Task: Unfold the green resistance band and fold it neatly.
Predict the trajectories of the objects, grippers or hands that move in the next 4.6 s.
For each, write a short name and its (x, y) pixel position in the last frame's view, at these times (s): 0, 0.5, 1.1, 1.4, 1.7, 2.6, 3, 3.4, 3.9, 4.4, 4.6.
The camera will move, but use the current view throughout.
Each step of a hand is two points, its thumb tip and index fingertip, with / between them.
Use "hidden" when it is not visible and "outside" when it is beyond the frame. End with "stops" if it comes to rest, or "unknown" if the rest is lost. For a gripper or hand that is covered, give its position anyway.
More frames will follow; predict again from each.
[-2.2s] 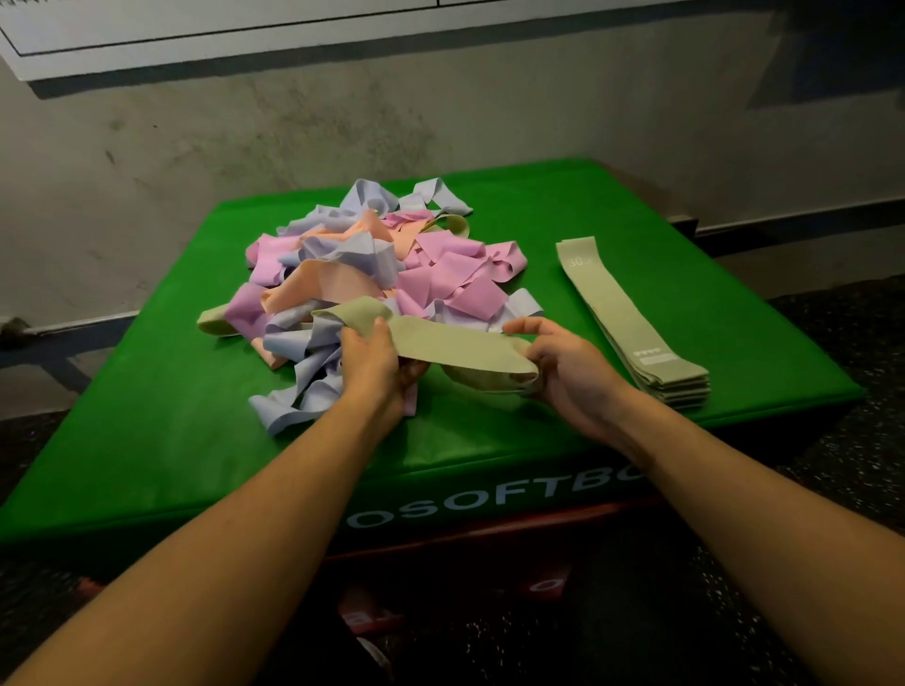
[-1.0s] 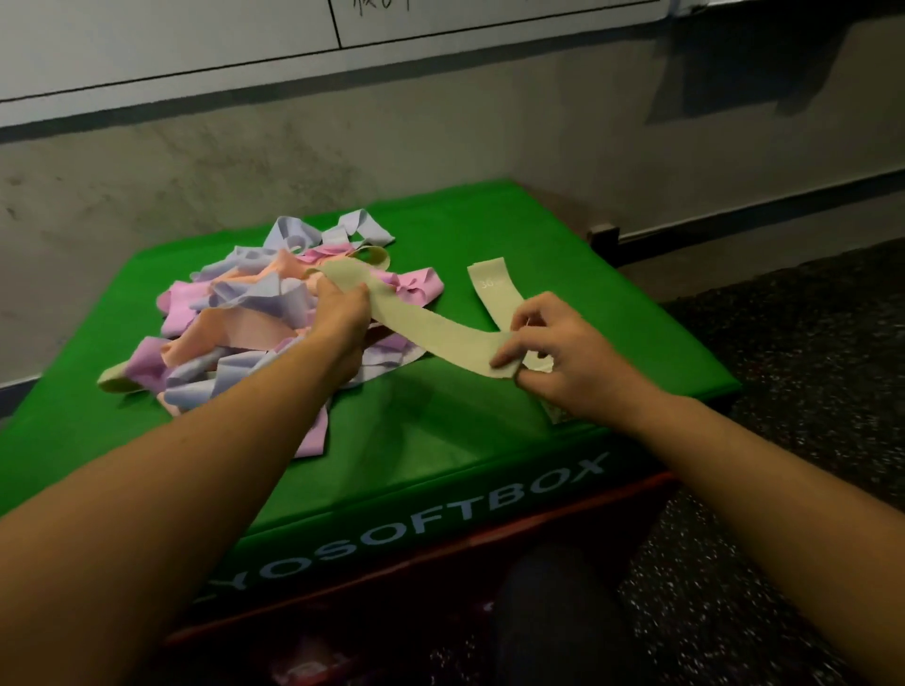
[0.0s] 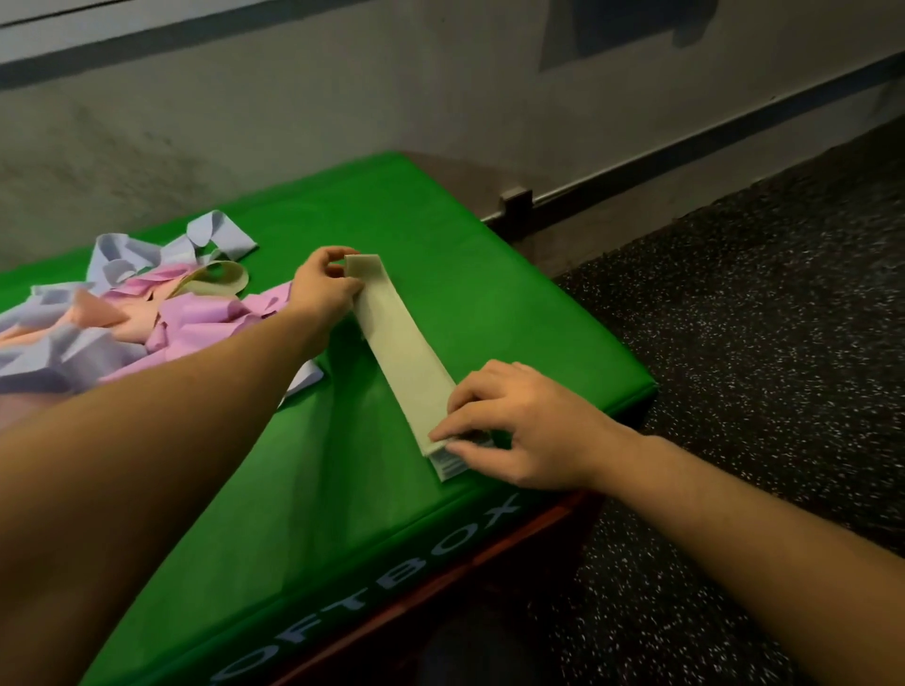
green resistance band: (403, 351) (393, 319) stops
left hand: (356, 283)/(351, 257) (296, 317)/(295, 295) outside outside outside outside outside outside outside outside outside
right hand: (448, 443)/(433, 431) (380, 434)/(362, 397) (94, 514)/(63, 508) outside outside outside outside outside outside outside outside

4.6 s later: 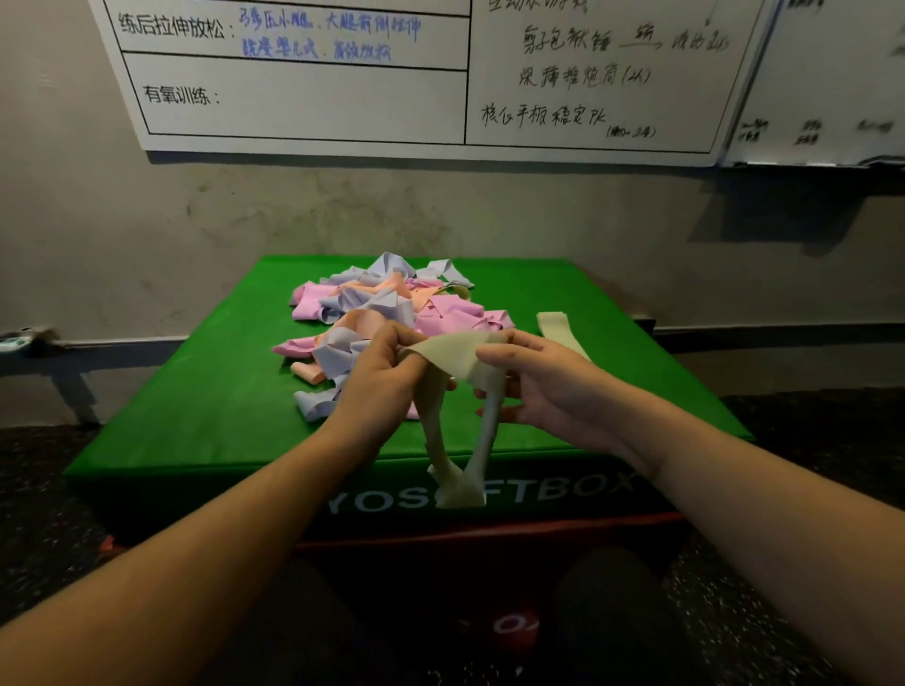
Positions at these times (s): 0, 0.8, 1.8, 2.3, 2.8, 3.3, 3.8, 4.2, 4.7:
green resistance band: (460, 400) (508, 400) (485, 416) (481, 433) (478, 430) (497, 415) (481, 399) (455, 403) (459, 427)
left hand: (431, 349)/(430, 353) (458, 345)/(462, 360) (485, 364)/(499, 359) (458, 379)/(466, 368) (431, 384)/(439, 378) (445, 370)/(460, 358) (431, 352)/(440, 346) (406, 363)/(411, 361) (410, 372)/(412, 364)
right hand: (469, 363)/(465, 352) (529, 326)/(494, 329) (509, 407)/(517, 413) (473, 519)/(477, 494) (547, 453)/(525, 435) (589, 401)/(528, 417) (571, 438)/(577, 424) (522, 463)/(531, 442) (538, 461)/(560, 453)

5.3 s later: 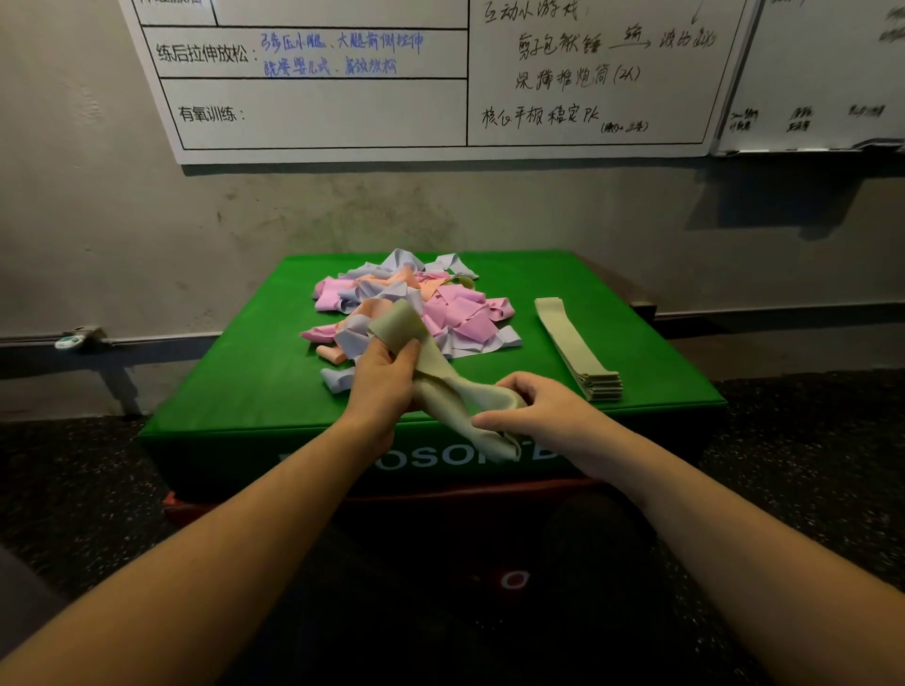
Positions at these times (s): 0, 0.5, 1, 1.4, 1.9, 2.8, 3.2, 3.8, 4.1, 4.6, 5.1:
green resistance band: (447, 388) (454, 386) (451, 388) (454, 389) (431, 389) (443, 361) (474, 345) (494, 350) (524, 325) (569, 324) (574, 341)
left hand: (413, 341)/(417, 333) (422, 337)/(430, 332) (413, 342)/(414, 332) (413, 350)/(413, 339) (387, 352)/(387, 340) (396, 334)/(394, 323) (438, 315)/(440, 309) (464, 330)/(456, 309) (499, 317)/(496, 295) (539, 297)/(543, 286) (542, 306)/(545, 294)
right hand: (469, 426)/(480, 405) (481, 402)/(508, 389) (500, 404)/(503, 390) (528, 401)/(539, 402) (490, 417)/(474, 382) (508, 402)/(502, 385) (543, 371)/(542, 354) (524, 404)/(525, 386) (548, 351)/(550, 348) (598, 364)/(593, 357) (596, 377)/(590, 374)

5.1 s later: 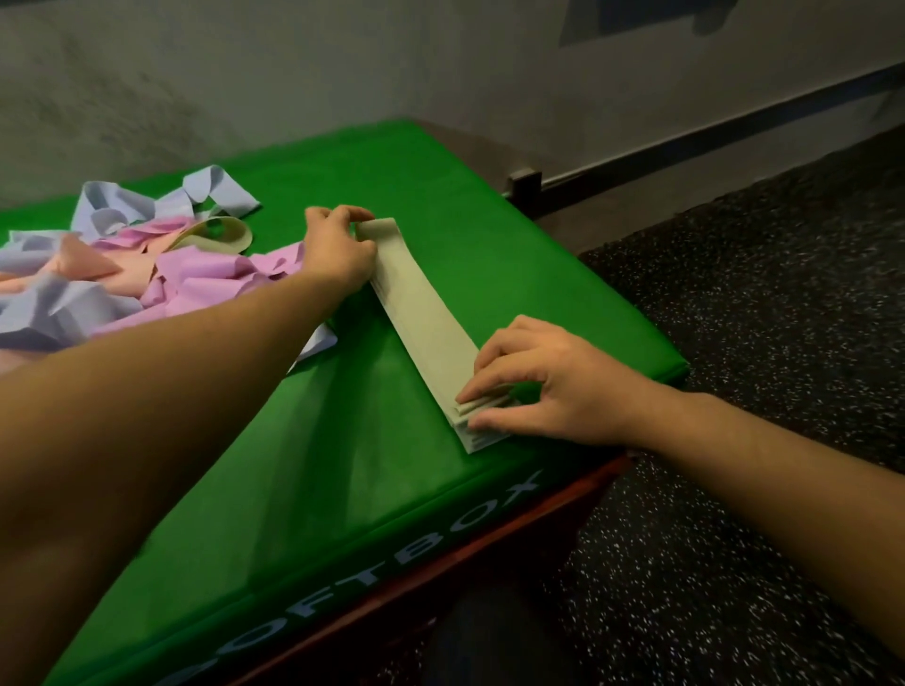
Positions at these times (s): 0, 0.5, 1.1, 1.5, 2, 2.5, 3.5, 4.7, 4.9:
green resistance band: (421, 318) (317, 351) stops
green resistance band: (215, 235) (215, 235) (215, 235) (184, 223) (160, 257) (142, 228) (102, 340) outside outside
left hand: (364, 242)/(365, 216) (306, 240)/(313, 214) (105, 331)/(116, 295) (111, 343)/(118, 315) (110, 345)/(79, 277) (92, 359)/(145, 327) outside unknown
right hand: (470, 417)/(458, 397) (409, 356)/(406, 350) (192, 250)/(161, 252) (160, 234)/(159, 203) (134, 280)/(156, 275) (94, 183)/(133, 171) (27, 124)/(98, 152) outside unknown

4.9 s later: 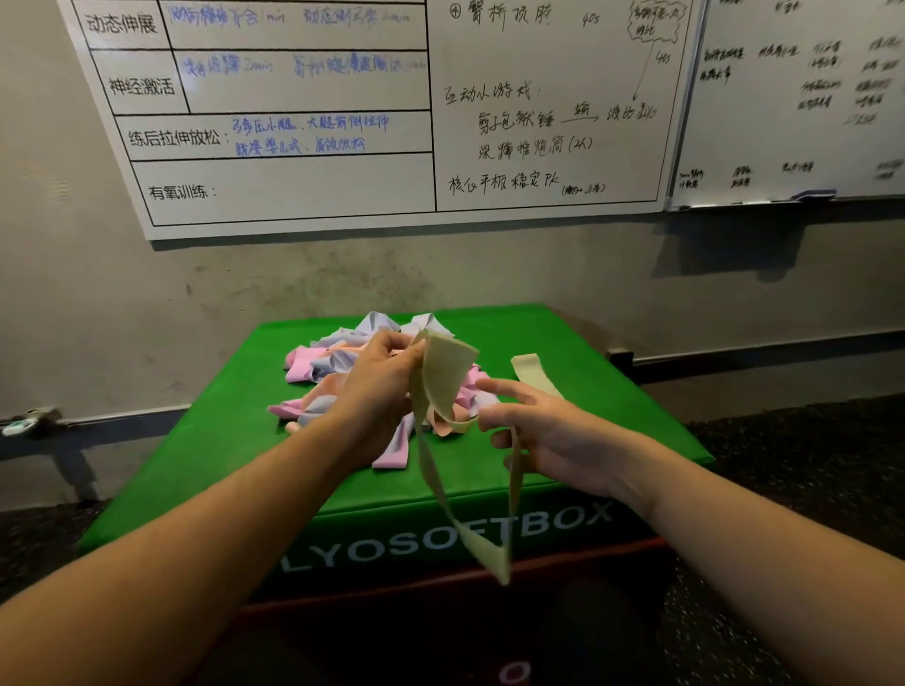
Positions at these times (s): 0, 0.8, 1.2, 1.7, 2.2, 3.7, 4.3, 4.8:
green resistance band: (464, 438) (430, 482) (484, 440) (497, 416) (541, 382) (551, 402) (535, 396) (508, 420)
stack of green resistance bands: (536, 380) (536, 380) (536, 380) (536, 380) (536, 380) (536, 380) (547, 380) (517, 398)
left hand: (423, 342)/(423, 352) (438, 385)/(453, 379) (449, 376)/(470, 378) (477, 354)/(490, 353) (509, 332)/(520, 326) (530, 374)/(530, 364) (497, 363)/(508, 343) (446, 417)/(450, 397)
right hand: (472, 417)/(466, 385) (461, 378)/(456, 370) (478, 365)/(474, 360) (505, 380)/(507, 387) (567, 410)/(560, 405) (568, 432)/(583, 443) (561, 431)/(568, 434) (579, 428)/(562, 414)

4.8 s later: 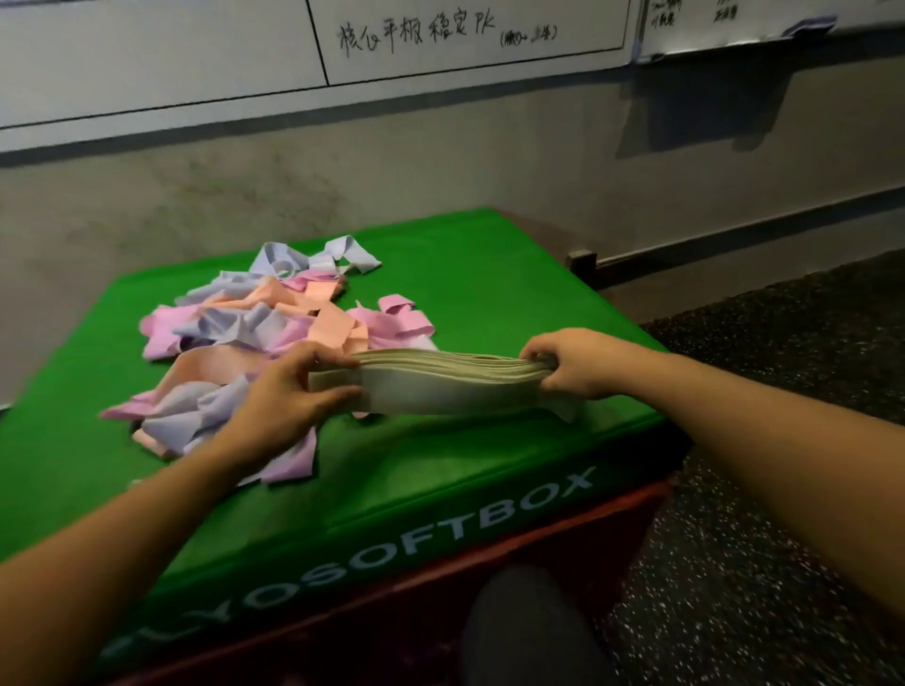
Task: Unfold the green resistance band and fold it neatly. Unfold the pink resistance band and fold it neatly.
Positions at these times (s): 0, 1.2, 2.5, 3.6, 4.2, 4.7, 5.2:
green resistance band: (445, 393) (446, 438) (549, 318) (556, 281) stops
stack of green resistance bands: (445, 382) (432, 426) (561, 312) (557, 284) (551, 294) stops
peach-pink resistance band: (339, 332) (339, 332) (339, 332) (339, 332) (339, 332) (306, 354) (289, 371)
left hand: (357, 399)/(356, 372) (370, 440)/(384, 397) (472, 272)/(482, 238) (511, 247)/(508, 230) (387, 324)/(404, 311) (333, 383)/(331, 354) (338, 396)/(332, 349)
right hand: (546, 384)/(522, 364) (514, 412)/(531, 382) (607, 354)/(594, 317) (587, 276)/(586, 271) (447, 364)/(434, 355) (346, 406)/(352, 393) (348, 385)/(337, 389)

